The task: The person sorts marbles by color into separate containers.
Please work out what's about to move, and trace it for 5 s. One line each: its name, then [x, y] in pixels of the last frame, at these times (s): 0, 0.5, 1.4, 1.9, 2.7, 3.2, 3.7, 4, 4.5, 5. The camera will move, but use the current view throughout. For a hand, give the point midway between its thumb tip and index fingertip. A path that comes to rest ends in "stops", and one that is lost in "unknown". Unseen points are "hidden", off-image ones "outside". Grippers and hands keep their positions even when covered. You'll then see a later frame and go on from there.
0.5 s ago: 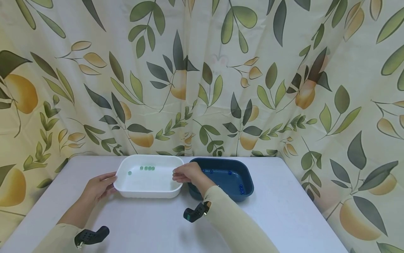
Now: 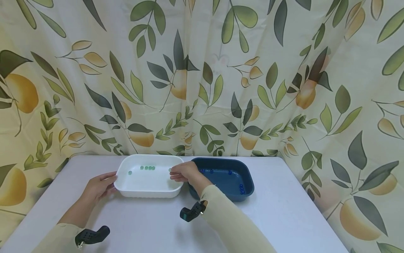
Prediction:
green glass marble: [170, 170] [158, 168] stops
right hand: [179, 170] [179, 170] [186, 179] [192, 186] [197, 204] [195, 209] [194, 211] stops

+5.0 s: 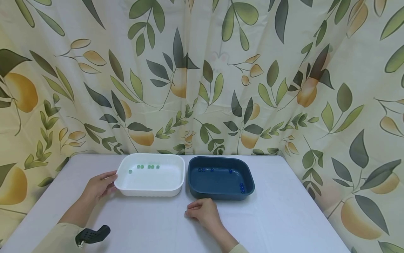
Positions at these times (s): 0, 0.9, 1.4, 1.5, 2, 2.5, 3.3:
green glass marble: [186, 214] [186, 211] [183, 209] [183, 208] [180, 201] [179, 189] [177, 175]
right hand: [194, 211] [193, 209] [191, 207] [190, 206] [188, 199] [187, 186] [185, 173]

